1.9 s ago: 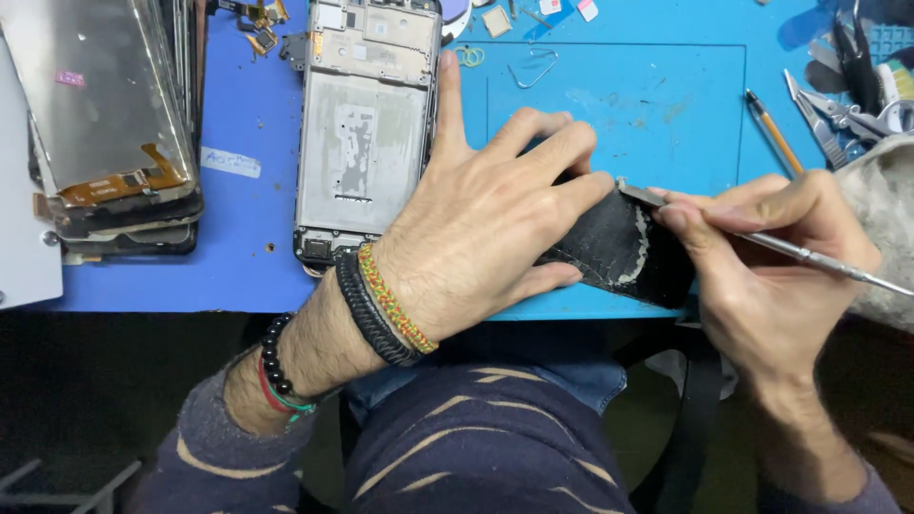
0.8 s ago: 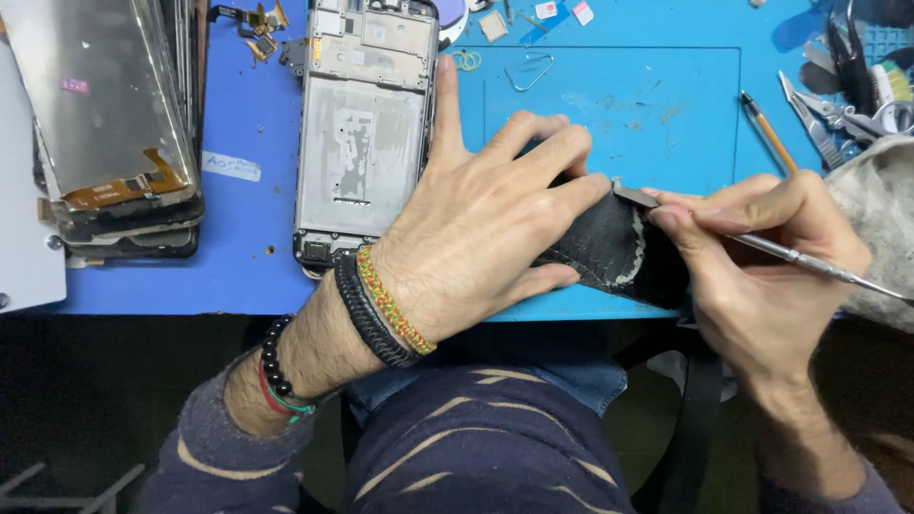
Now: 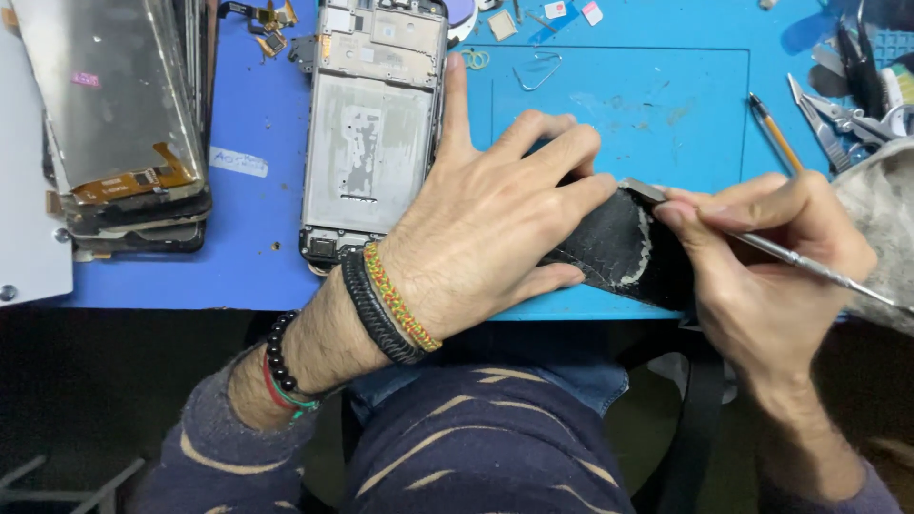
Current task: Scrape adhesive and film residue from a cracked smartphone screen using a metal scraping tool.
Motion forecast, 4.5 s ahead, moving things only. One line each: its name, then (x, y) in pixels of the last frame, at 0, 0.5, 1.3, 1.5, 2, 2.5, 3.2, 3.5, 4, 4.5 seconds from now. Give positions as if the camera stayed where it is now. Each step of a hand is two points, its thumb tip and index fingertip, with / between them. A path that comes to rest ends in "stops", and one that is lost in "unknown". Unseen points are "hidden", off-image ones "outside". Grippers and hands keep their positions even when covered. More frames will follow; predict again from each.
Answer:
metal scraping tool: (765, 246) (777, 253) (769, 249) (758, 245) (763, 243) (831, 264) (670, 153) (656, 154) (900, 163) (752, 375)
cracked black smartphone screen: (610, 240) (612, 243) (611, 242) (607, 239) (609, 236) (612, 249) (604, 232) (600, 232) (626, 212) (561, 228)
left hand: (571, 281)/(595, 196) (566, 277)/(596, 192) (567, 273)/(601, 187) (569, 276)/(605, 182) (568, 275)/(603, 182) (568, 280)/(632, 151) (564, 276)/(607, 142) (562, 271)/(589, 171) (579, 264)/(621, 148) (528, 272)/(565, 193)
right hand: (682, 205)/(735, 225) (695, 210)/(751, 243) (676, 212)/(727, 239) (671, 204)/(722, 233) (675, 203)/(729, 219) (748, 199)/(798, 227) (641, 170)/(637, 146) (619, 181)/(626, 149) (790, 165)/(817, 150) (719, 363)/(723, 385)

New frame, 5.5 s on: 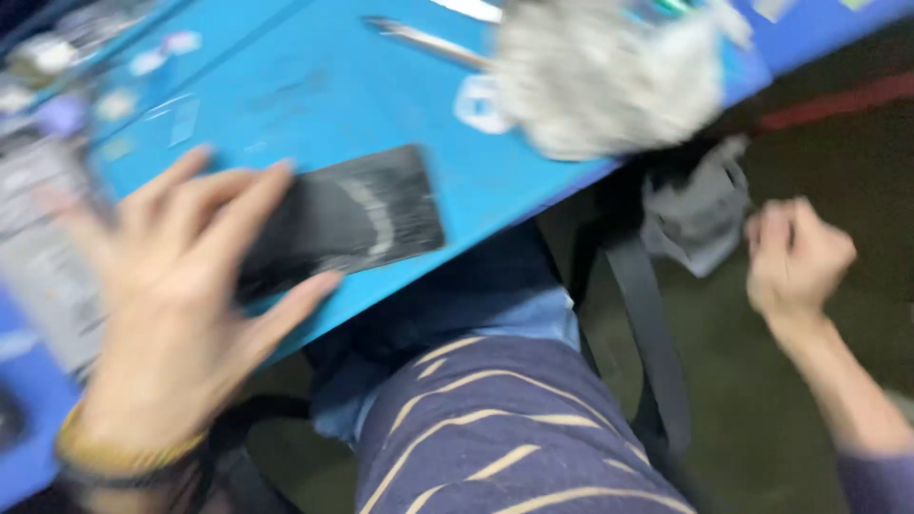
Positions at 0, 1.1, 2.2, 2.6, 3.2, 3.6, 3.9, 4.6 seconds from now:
metal scraping tool: hidden (488, 110) (489, 140) (515, 135) (499, 143) (478, 154) (482, 161) (488, 161)
cracked black smartphone screen: (314, 226) (271, 253) (324, 225) (330, 228) (334, 228) stops
left hand: (326, 285)/(280, 175) (293, 312)/(201, 167) (338, 270)/(285, 179) (335, 268)/(287, 185) (341, 274)/(295, 187) (346, 275)/(306, 189) (349, 280)/(307, 189) (342, 274)/(298, 185)
right hand: (774, 208)/(763, 240) (408, 149)/(416, 103) (434, 142)/(471, 138) (467, 141)/(490, 153) (444, 150)/(477, 148) (425, 164)/(460, 161) (420, 160)/(460, 160) (432, 158)/(469, 159)

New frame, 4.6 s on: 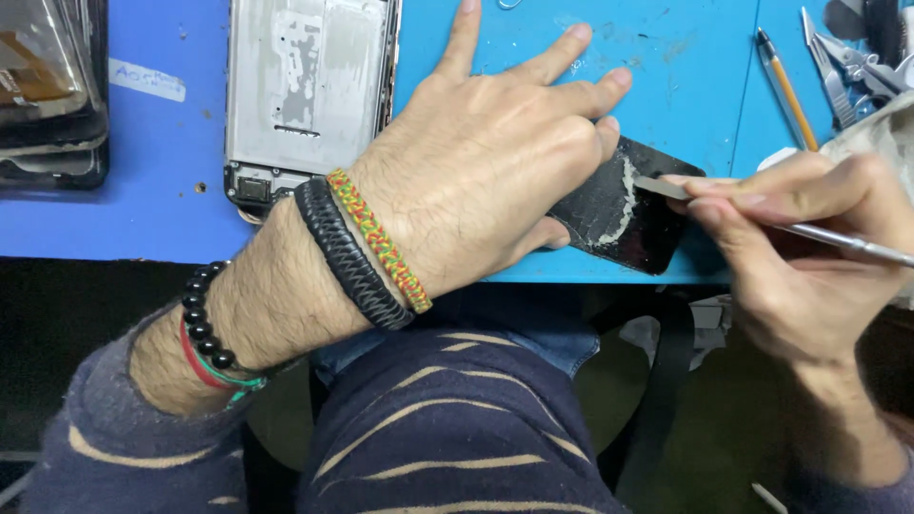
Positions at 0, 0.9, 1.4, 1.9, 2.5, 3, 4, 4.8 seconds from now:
right hand: (718, 190)/(774, 215) (714, 190)/(773, 220) (698, 186)/(747, 204) (709, 179)/(764, 211) (706, 181)/(758, 213) (714, 188)/(769, 219) (688, 186)/(742, 208) (712, 187)/(773, 206)

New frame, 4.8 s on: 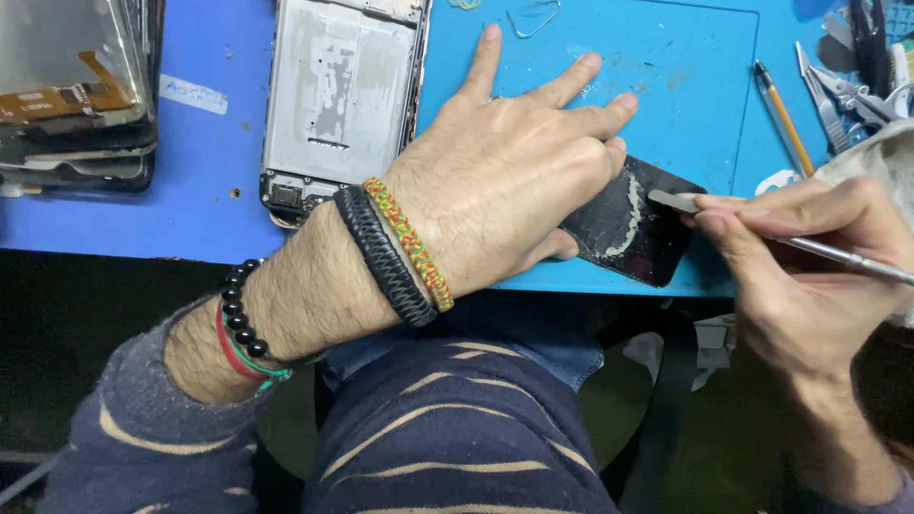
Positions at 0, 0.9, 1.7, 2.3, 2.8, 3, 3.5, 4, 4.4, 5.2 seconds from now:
right hand: (722, 204)/(780, 224) (698, 199)/(751, 233) (702, 206)/(759, 236) (710, 209)/(758, 233) (689, 207)/(743, 230) (696, 200)/(754, 216) (701, 202)/(755, 226) (686, 196)/(745, 216) (699, 197)/(751, 228) (693, 185)/(748, 214)

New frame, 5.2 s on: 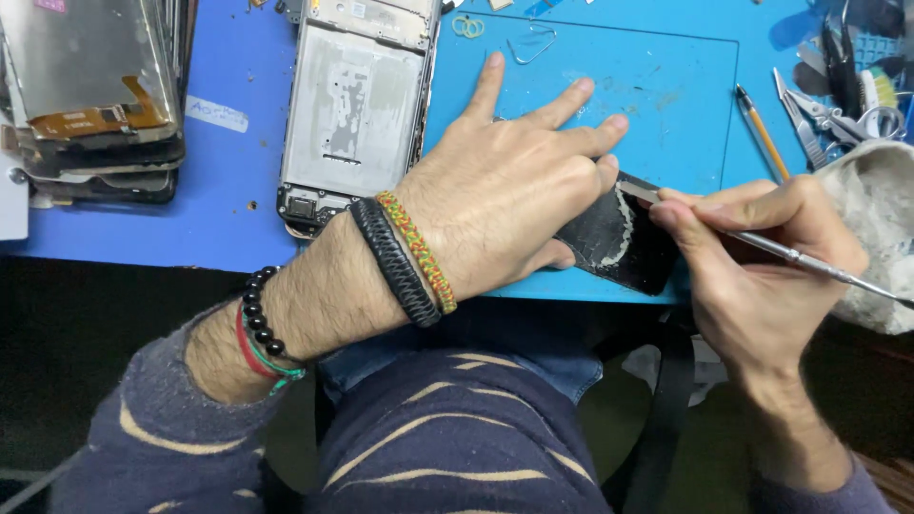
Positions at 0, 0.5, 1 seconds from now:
metal scraping tool: (764, 243) (783, 251) (775, 261)
right hand: (671, 204)/(721, 229) (669, 210)/(702, 227) (673, 219)/(700, 237)

